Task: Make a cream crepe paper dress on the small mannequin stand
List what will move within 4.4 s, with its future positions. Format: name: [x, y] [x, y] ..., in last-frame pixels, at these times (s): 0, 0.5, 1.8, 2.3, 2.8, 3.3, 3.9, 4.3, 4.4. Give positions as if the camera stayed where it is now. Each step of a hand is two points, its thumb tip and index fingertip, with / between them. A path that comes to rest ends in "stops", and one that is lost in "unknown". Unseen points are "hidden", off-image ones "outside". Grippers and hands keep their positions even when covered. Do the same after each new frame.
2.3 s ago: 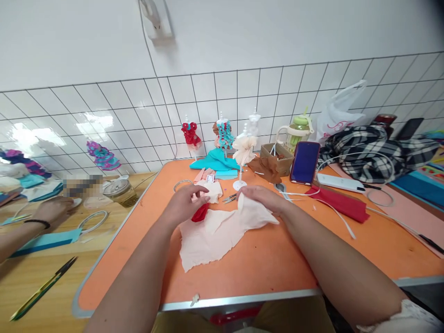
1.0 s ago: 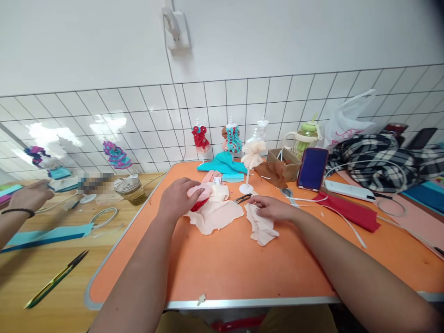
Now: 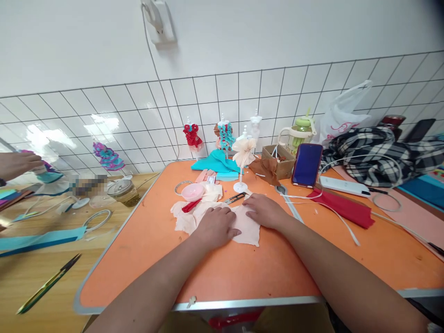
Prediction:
large cream crepe paper sheet: [189, 217] [189, 217] [180, 214] [198, 223] [202, 212] [215, 213] [215, 204] [210, 206] [207, 207]
small cream crepe paper piece: [245, 227] [224, 234] [224, 225] stops
round pink plastic dish: [193, 191] [187, 192] hidden [254, 177] stops
red packet with white label: [191, 205] [191, 205] [183, 205] [190, 204] [190, 188] [203, 194] [202, 189] stops
left hand: [241, 233]/[235, 222] [228, 229]/[220, 206] [217, 212]/[217, 205] [191, 215]/[192, 203] [188, 194]/[189, 192] [206, 208]/[205, 198] [208, 200]/[207, 192] [201, 196]/[198, 192] [200, 193]/[200, 191]
right hand: [247, 212]/[242, 205] [198, 197]/[194, 197] unknown

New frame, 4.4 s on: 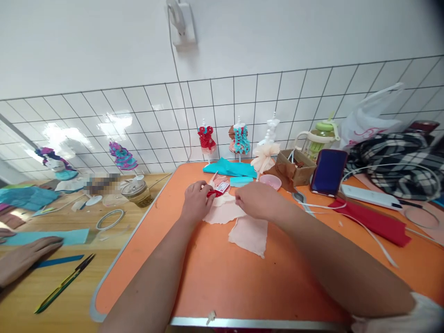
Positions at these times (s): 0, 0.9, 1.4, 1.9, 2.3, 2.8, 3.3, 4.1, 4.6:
small cream crepe paper piece: [249, 235] [271, 229] [274, 226] [272, 227] [279, 232] [279, 239] stops
long white tape strip: [361, 225] [330, 212] [316, 206] [304, 213] [289, 222] [314, 226] [336, 229] [346, 257] [371, 246]
left hand: [216, 197]/[215, 194] [259, 239]/[252, 231] [262, 240]/[259, 236] [261, 239]/[258, 237] [262, 227]/[264, 209] [261, 224]/[265, 232] [259, 221]/[262, 210] [257, 219]/[257, 202] [252, 239]/[263, 202]
right hand: [239, 200]/[238, 202] [295, 201]/[295, 200] [322, 207]/[320, 208] unknown

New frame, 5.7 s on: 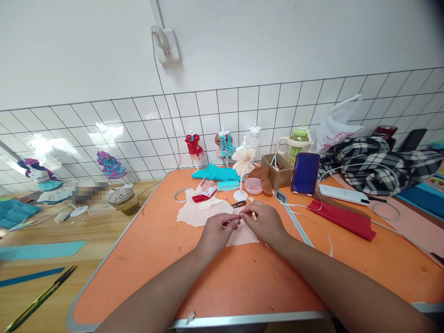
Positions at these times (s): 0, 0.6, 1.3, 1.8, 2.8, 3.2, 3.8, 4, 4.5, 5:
short white tape piece: [240, 217] [236, 218] [236, 219] [237, 219] [236, 217] [238, 220] [241, 216] [239, 214] [233, 209] hidden
left hand: [239, 221]/[244, 218] [236, 220]/[238, 220] [237, 222]/[242, 225] [238, 221]/[239, 228] [236, 220]/[239, 222] [236, 223]/[241, 224] [239, 220]/[239, 223] [236, 217]/[236, 221] [224, 211]/[223, 215] [225, 214]/[224, 218]
right hand: [244, 214]/[241, 217] [239, 220]/[232, 217] [241, 220]/[236, 218] [242, 218]/[237, 216] [242, 218]/[237, 216] [242, 219]/[240, 221] [246, 212]/[246, 214] [249, 211]/[249, 212] [274, 181]/[278, 182] [304, 152]/[300, 151]

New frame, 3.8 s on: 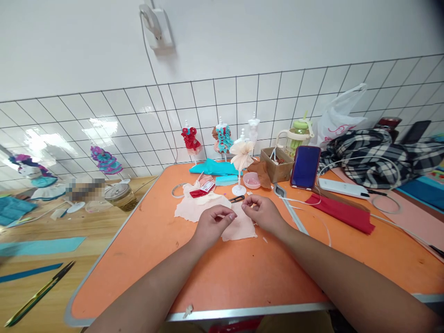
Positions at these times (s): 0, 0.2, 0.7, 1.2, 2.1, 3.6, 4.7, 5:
short white tape piece: [238, 211] [236, 209] [230, 204] hidden hidden [232, 210] stops
left hand: [236, 215]/[236, 218] [233, 213]/[233, 216] [221, 206]/[220, 210] [221, 209]/[221, 214] [225, 219]/[225, 223] [232, 218]/[233, 224] [232, 219]/[234, 212] [231, 213]/[232, 218]
right hand: [243, 208]/[243, 209] [246, 206]/[247, 207] [272, 175]/[276, 176] [304, 146]/[299, 144] unknown

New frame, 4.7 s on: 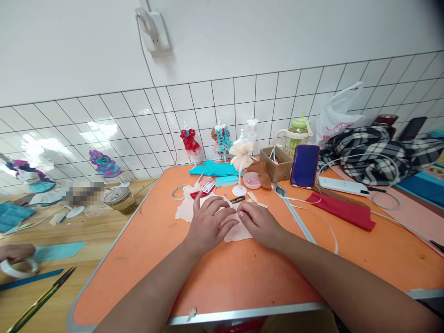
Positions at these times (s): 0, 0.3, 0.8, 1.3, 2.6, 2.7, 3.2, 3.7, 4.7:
small cream crepe paper piece: [238, 230] [238, 230] [238, 230] [238, 230] [239, 219] stops
left hand: [234, 220]/[235, 213] [232, 213]/[233, 218] [234, 211]/[238, 213] [236, 217]/[241, 216] [233, 240]/[237, 244] [232, 240]/[237, 245] [230, 238]/[235, 243] [228, 236]/[233, 241] [230, 234]/[233, 239]
right hand: [240, 212]/[242, 220] [243, 209]/[240, 210] [246, 208]/[240, 202] [289, 204]/[290, 197] [250, 239]/[245, 242] [251, 236]/[246, 242] [253, 232]/[248, 234] [250, 235]/[246, 239] [248, 233]/[247, 237]

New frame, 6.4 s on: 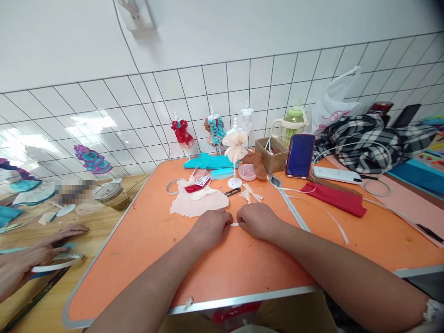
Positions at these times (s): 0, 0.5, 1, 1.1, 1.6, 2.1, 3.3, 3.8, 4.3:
small cream crepe paper piece: [234, 223] [236, 222] [239, 216] [237, 215] [237, 210] [236, 208] [236, 199] [240, 207] [237, 200]
long white tape strip: [334, 219] [334, 219] [334, 219] [321, 211] [286, 190] [286, 195] [339, 225] stops
left hand: [225, 224]/[230, 226] [236, 226]/[236, 226] [227, 220]/[231, 224] [226, 218]/[230, 223] [226, 214]/[229, 220] [226, 214]/[228, 219] [228, 209]/[233, 212] [229, 213]/[235, 218] [225, 206]/[230, 208]
right hand: [244, 221]/[242, 224] [239, 222]/[240, 223] [254, 192]/[248, 191] [272, 180]/[270, 183] [288, 190]/[287, 190] [286, 191]/[286, 193] [228, 214]/[232, 204] [228, 218]/[229, 209] [229, 213]/[228, 211]

